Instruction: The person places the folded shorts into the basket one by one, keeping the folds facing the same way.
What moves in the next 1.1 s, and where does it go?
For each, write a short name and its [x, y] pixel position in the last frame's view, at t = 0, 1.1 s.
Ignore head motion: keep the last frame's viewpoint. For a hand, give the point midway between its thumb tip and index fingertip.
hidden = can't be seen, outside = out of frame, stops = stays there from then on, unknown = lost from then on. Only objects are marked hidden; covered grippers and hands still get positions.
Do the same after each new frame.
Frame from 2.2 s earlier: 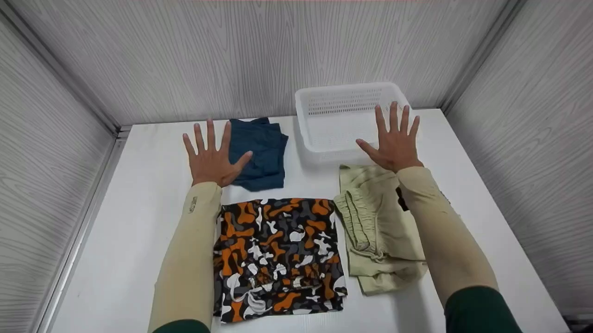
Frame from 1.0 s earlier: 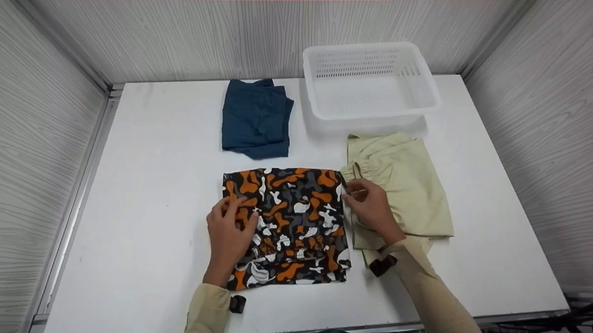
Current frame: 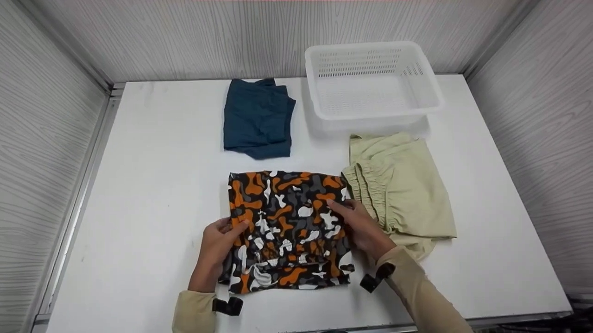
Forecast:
left hand: [239, 214] [250, 221]

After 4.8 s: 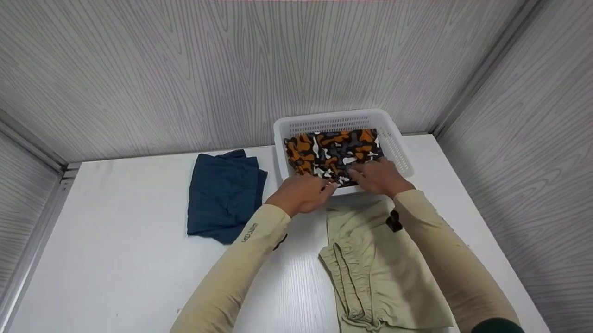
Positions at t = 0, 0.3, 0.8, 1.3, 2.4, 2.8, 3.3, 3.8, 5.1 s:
light khaki shorts: [382, 270] [382, 270] [382, 270] [382, 270] [381, 285] [370, 294] [348, 303] [329, 312] [322, 314]
left hand: [327, 183] [332, 186] [333, 194] [331, 183] [251, 288] [257, 277] [269, 271] [265, 263] [266, 291]
right hand: [347, 163] [345, 174] [344, 174] [342, 163] [356, 239] [340, 250] [315, 266] [294, 286] [352, 261]

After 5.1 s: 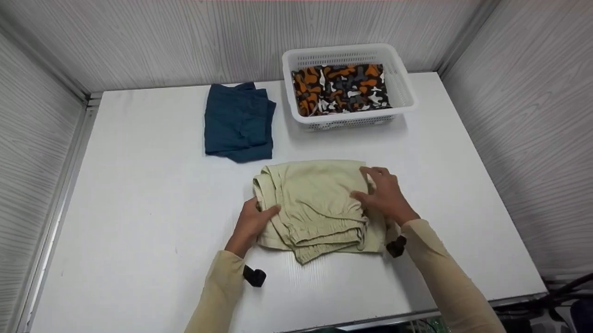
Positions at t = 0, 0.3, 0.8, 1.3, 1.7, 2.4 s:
light khaki shorts: [322, 207] [322, 207] [321, 207] [321, 206] [320, 205] [331, 163]
left hand: [274, 197] [261, 197] [271, 199] [282, 198] [280, 199] [286, 166]
right hand: [351, 175] [372, 177] [362, 183] [350, 188] [352, 192] [368, 154]

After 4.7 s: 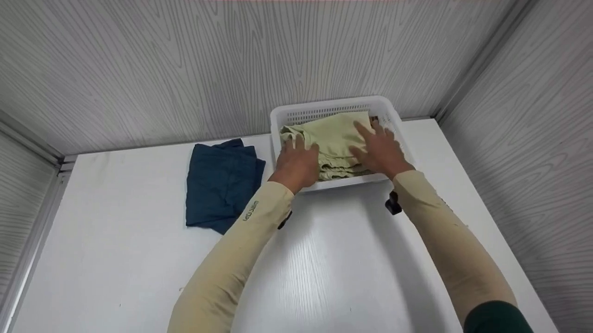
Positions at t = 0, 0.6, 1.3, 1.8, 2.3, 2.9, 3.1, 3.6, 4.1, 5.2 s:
dark teal shorts: [223, 184] [223, 184] [223, 184] [223, 184] [223, 184] [228, 191] [236, 208] [265, 250] [297, 264] [314, 277]
left hand: [313, 150] [330, 164] [331, 165] [297, 150] [227, 220] [260, 216] [266, 236] [287, 295] [297, 318] [292, 316]
right hand: [351, 134] [333, 161] [330, 162] [346, 148] [343, 226] [343, 259] [341, 255] [339, 244] [343, 234] [342, 254]

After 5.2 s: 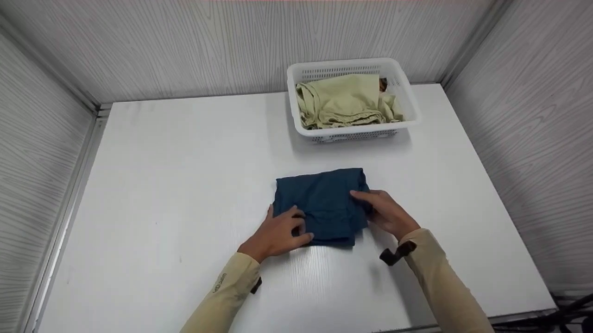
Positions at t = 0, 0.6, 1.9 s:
dark teal shorts: [322, 207] [320, 208] [334, 201]
left hand: [302, 233] [278, 187] [296, 198]
right hand: [346, 189] [350, 193] [361, 186]

